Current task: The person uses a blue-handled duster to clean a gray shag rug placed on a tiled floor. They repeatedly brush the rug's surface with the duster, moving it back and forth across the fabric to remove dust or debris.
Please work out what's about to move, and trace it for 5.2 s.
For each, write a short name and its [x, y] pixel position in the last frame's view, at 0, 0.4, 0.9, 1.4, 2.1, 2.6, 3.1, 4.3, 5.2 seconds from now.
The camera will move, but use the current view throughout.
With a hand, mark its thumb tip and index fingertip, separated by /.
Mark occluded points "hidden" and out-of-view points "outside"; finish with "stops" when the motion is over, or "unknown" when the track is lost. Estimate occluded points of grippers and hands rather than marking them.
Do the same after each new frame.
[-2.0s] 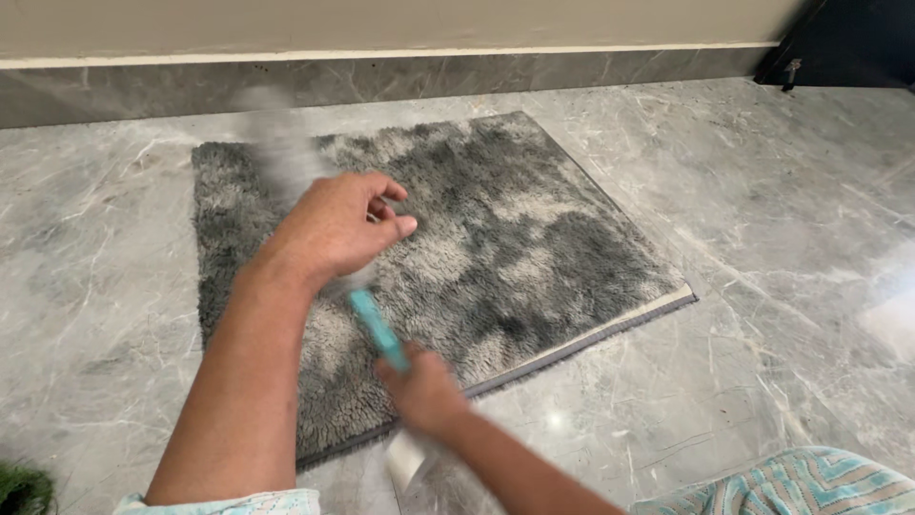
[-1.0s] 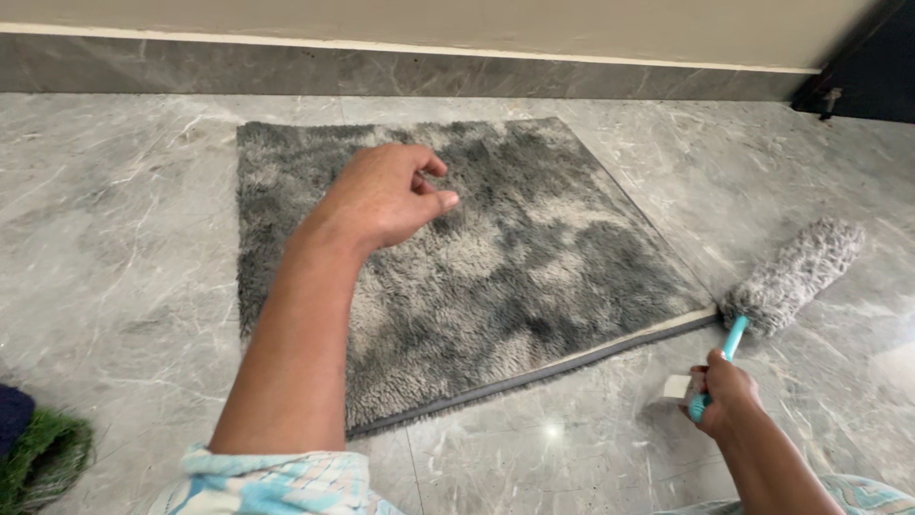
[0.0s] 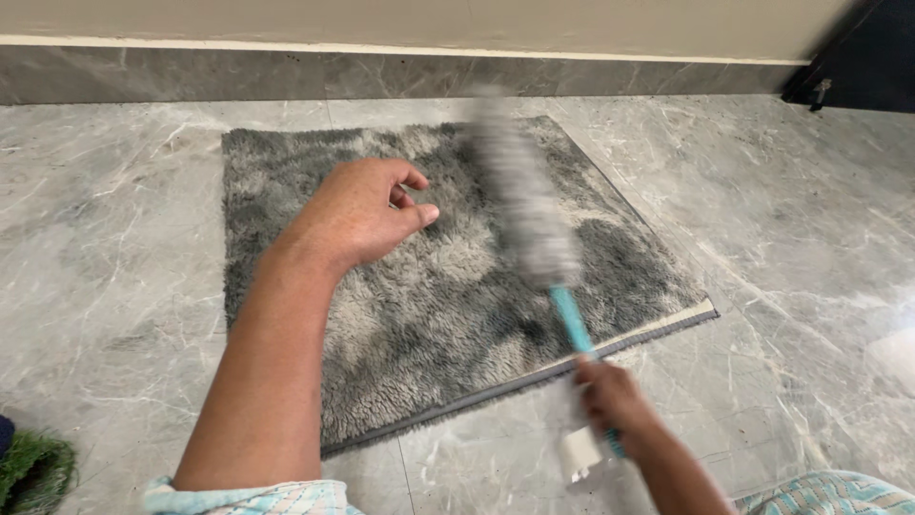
gray fluffy duster with blue handle: [543, 246] [564, 201] [511, 267] [594, 185] [620, 238] [447, 260] [567, 232] [605, 217] [580, 231]
left hand: [431, 217]/[420, 191] [441, 209]/[433, 187] [436, 204]/[425, 184] [446, 206]/[439, 184] [452, 220]/[439, 199] [462, 230]/[453, 211] [457, 238]/[446, 219] [458, 230]/[449, 211] [463, 228]/[455, 212]
right hand: [585, 364]/[582, 390] [599, 325]/[586, 354] [603, 376]/[594, 390] [654, 331]/[645, 348] [677, 322]/[687, 348] [563, 361]/[571, 365] [640, 317]/[648, 341] [635, 320]/[635, 340] [639, 324]/[644, 336]

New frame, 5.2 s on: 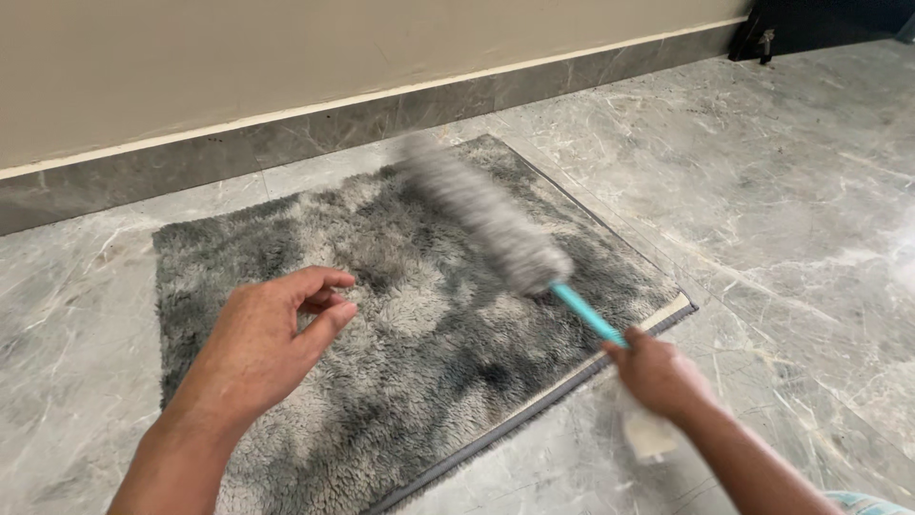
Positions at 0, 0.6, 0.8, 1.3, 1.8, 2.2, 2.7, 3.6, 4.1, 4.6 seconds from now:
gray fluffy duster with blue handle: [525, 255] [304, 404] [318, 409] [520, 230] [309, 434] [517, 223] [287, 478] [372, 344] [484, 269] [415, 257]
left hand: [358, 311]/[352, 289] [344, 307]/[347, 284] [352, 305]/[350, 285] [359, 303]/[354, 283] [361, 310]/[356, 292] [358, 309]/[353, 288] [354, 300]/[346, 258] [346, 303]/[342, 276] [356, 307]/[349, 274] [361, 315]/[355, 285]
right hand: [602, 346]/[611, 354] [479, 468]/[488, 450] [496, 453]/[506, 437] [584, 346]/[594, 345] [486, 455]/[499, 448] [573, 338]/[578, 374] [477, 485]/[497, 473] [495, 436]/[504, 401] [559, 362]/[568, 370] [503, 394]/[509, 396]

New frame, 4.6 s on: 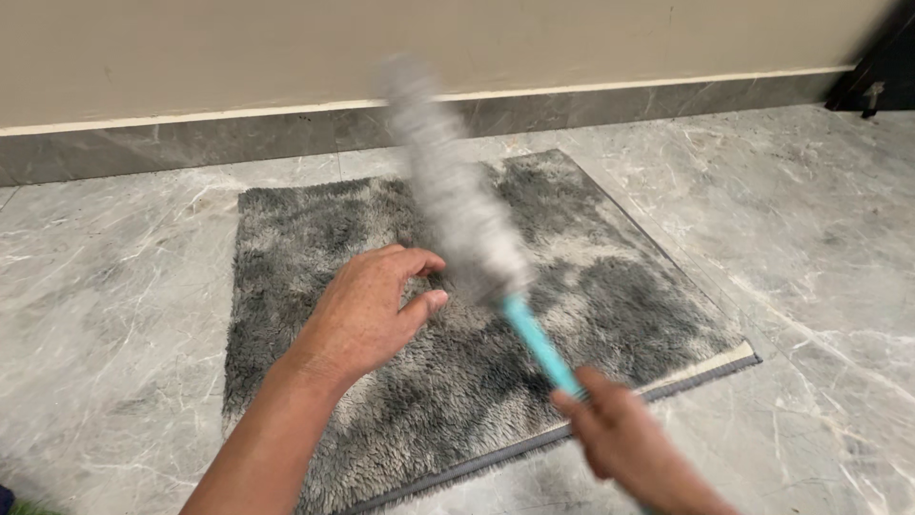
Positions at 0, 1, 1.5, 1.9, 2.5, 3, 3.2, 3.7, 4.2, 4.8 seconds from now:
gray fluffy duster with blue handle: [489, 257] [481, 250] [581, 268] [709, 235] [447, 320] [646, 261] [511, 287] [558, 294] [562, 265] [578, 296]
left hand: [445, 301]/[440, 273] [438, 297]/[433, 266] [441, 304]/[433, 269] [451, 300]/[444, 273] [447, 296]/[441, 272] [444, 300]/[442, 275] [445, 303]/[443, 280] [444, 316]/[436, 292] [441, 307]/[436, 286] [447, 306]/[440, 283]
right hand: [559, 405]/[563, 408] [546, 392]/[550, 407] [608, 372]/[609, 388] [650, 344]/[654, 365] [533, 426]/[536, 433] [676, 390]/[676, 416] [563, 471]/[566, 427] [608, 412]/[608, 426] [595, 413]/[597, 418] [619, 414]/[613, 422]

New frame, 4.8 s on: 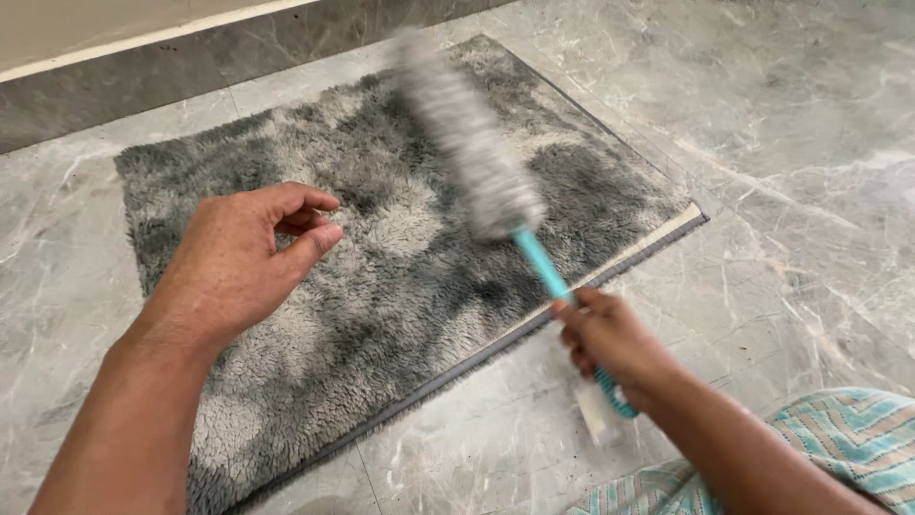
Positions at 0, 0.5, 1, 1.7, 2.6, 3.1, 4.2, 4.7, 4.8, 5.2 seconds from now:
gray fluffy duster with blue handle: [503, 200] [399, 229] [448, 221] [343, 331] [321, 324] [546, 191] [567, 190] [393, 172] [318, 217] [426, 195]
left hand: [344, 235]/[334, 211] [341, 221]/[341, 198] [327, 231]/[324, 205] [335, 214]/[334, 189] [333, 220]/[331, 195] [346, 220]/[343, 197] [334, 216]/[332, 195] [342, 221]/[339, 201] [338, 218]/[336, 199] [349, 254]/[342, 232]
right hand: [558, 312]/[555, 321] [501, 374]/[506, 366] [547, 326]/[548, 320] [489, 419]/[494, 408] [457, 451]/[469, 448] [575, 296]/[579, 309] [586, 296]/[581, 308] [455, 302]/[468, 316] [406, 330]/[418, 340] [530, 275]/[540, 274]

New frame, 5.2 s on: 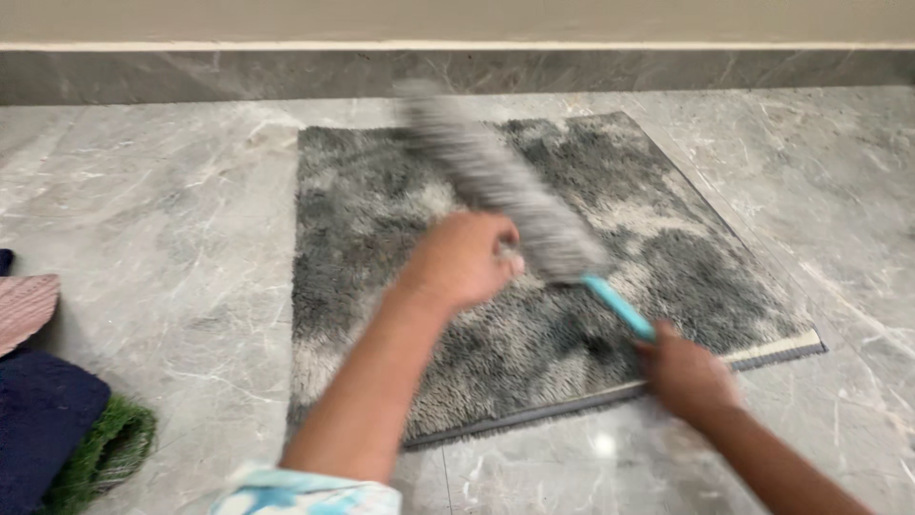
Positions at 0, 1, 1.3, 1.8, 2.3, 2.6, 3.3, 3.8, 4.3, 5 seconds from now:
gray fluffy duster with blue handle: [558, 243] [660, 200] [675, 232] [555, 224] [560, 275] [672, 209] [547, 281] [751, 209] [574, 294] [769, 233]
left hand: [521, 277]/[513, 257] [534, 317]/[485, 264] [532, 354]/[490, 288] [493, 257]/[468, 224] [507, 263]/[493, 232] [503, 259]/[486, 228] [494, 250]/[486, 214] [498, 241]/[486, 210] [509, 254]/[498, 223] [517, 262]/[508, 235]
right hand: [642, 345]/[651, 347] [706, 318]/[714, 313] [717, 356]/[728, 350] [669, 347]/[676, 365] [680, 364]/[694, 371] [723, 314]/[728, 333] [665, 364]/[681, 372] [770, 333]/[761, 362] [700, 389]/[709, 406] [757, 359]/[744, 388]

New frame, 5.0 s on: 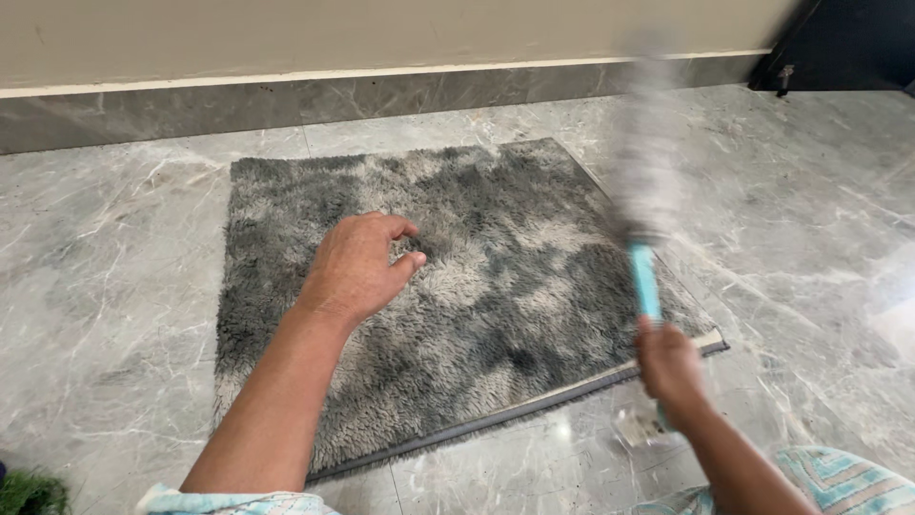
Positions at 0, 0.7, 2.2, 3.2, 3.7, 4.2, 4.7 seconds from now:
gray fluffy duster with blue handle: [643, 215] [635, 247] [530, 211] [488, 218] [397, 328] [553, 214] [427, 289]
left hand: [423, 262]/[414, 237] [425, 254]/[417, 228] [435, 242]/[429, 214] [432, 254]/[425, 225] [423, 258]/[415, 229] [423, 253]/[414, 225] [414, 259]/[405, 230]
right hand: [645, 324]/[638, 350] [648, 340]/[648, 367] [604, 319]/[611, 318] [580, 309]/[589, 327] [539, 360]/[557, 357] [624, 303]/[629, 324] [557, 338]/[573, 345]

